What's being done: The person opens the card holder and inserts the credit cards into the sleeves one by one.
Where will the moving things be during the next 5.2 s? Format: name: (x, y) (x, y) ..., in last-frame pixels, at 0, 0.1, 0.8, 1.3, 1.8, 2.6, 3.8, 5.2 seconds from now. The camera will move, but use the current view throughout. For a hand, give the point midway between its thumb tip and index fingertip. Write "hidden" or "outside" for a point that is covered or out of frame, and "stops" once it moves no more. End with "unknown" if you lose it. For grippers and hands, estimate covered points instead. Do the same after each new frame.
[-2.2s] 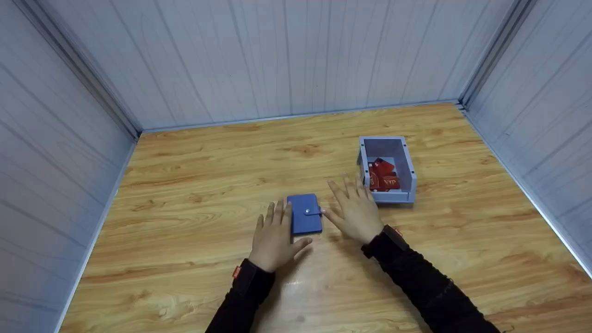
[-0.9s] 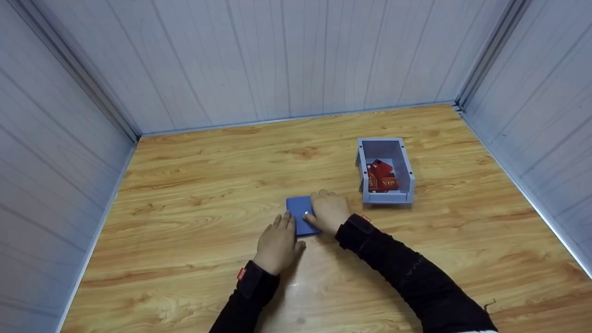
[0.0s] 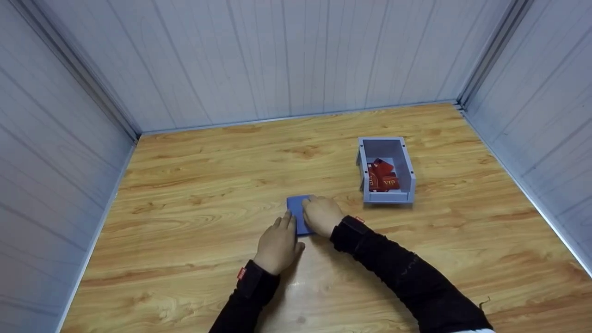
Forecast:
blue card holder: (301, 215) (301, 214) (304, 215) (304, 215) (305, 212) (305, 211) (300, 221) (302, 226)
left hand: (295, 229) (295, 229) (295, 228) (298, 227) (310, 225) (321, 215) (285, 227) (282, 236)
right hand: (303, 208) (303, 207) (332, 204) (338, 209) (332, 209) (333, 212) (340, 214) (372, 154)

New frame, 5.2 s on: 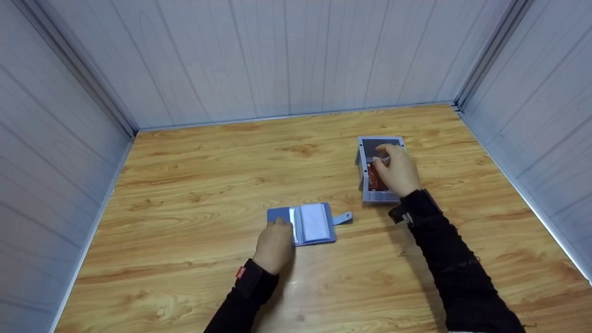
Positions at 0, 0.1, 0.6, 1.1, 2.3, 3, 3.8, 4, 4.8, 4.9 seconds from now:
red VIP card: (374, 177) (374, 177) (374, 177) (371, 172) (378, 161) (346, 162) (313, 208) (314, 211) stops
left hand: (281, 234) (282, 234) (282, 234) (282, 234) (281, 234) (282, 234) (282, 234) (283, 234) (290, 212) (291, 208)
right hand: (372, 153) (373, 151) (369, 166) (372, 173) (384, 153) (353, 160) (319, 206) (320, 208) stops

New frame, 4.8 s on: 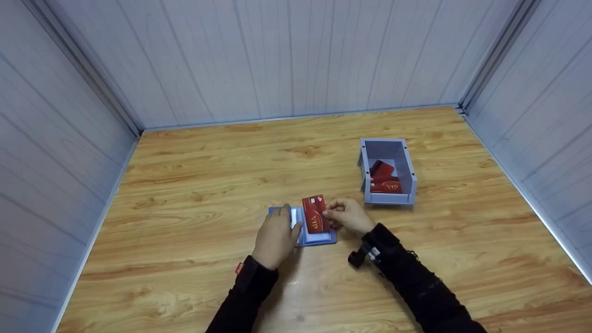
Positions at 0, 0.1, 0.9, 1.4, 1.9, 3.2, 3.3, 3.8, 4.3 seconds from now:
red VIP card: (315, 214) (315, 214) (316, 212) (300, 206) (289, 215) (299, 225) (301, 226) (308, 226) (315, 225)
left hand: (291, 213) (292, 209) (303, 211) (289, 206) (277, 204) (287, 216) (288, 217) (293, 222) (301, 225)
right hand: (321, 212) (321, 211) (321, 211) (323, 212) (328, 219) stops

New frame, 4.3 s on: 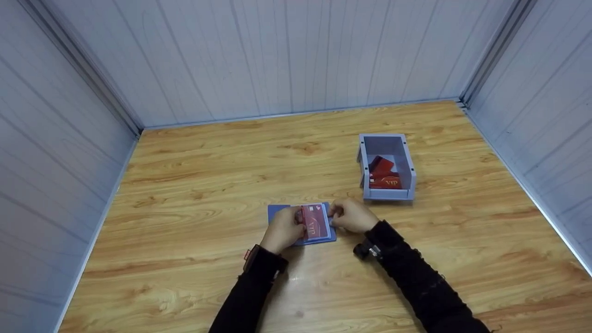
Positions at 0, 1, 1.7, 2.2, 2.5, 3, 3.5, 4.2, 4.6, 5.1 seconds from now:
red VIP card: (385, 182) (385, 182) (385, 182) (385, 182) (385, 182) (373, 180) (374, 181) (378, 169) (361, 165) (329, 194)
right hand: (329, 219) (328, 219) (344, 185) (373, 167) (374, 175) (374, 181) (377, 175) (384, 158) (366, 154) (336, 184)

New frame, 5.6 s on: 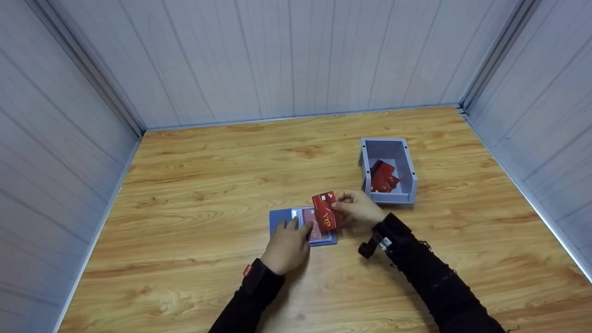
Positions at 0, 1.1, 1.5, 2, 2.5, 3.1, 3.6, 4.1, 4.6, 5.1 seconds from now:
red VIP card: (314, 226) (314, 226) (316, 221) (316, 218) (316, 219) (316, 219) (315, 217) (305, 216) (294, 224) (291, 227)
left hand: (306, 229) (311, 231) (313, 230) (320, 228) (319, 229) (322, 228) (319, 227) (306, 214) (292, 220) (279, 226)

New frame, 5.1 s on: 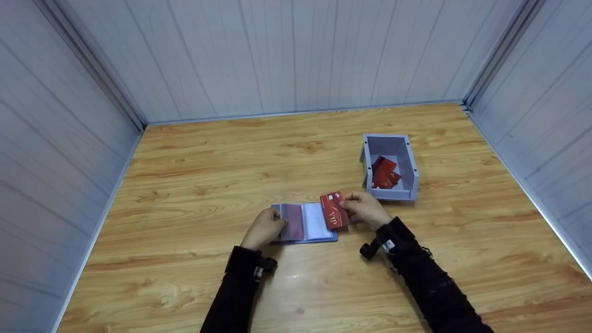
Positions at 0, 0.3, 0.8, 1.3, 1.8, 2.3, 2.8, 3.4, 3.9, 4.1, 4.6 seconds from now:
red VIP card: (334, 211) (328, 214) (315, 221) (308, 221) (309, 215) (315, 221) (313, 221) (302, 218) stops
right hand: (338, 203) (332, 206) (318, 212) (312, 213) (313, 208) (318, 213) (314, 212) (306, 211) stops

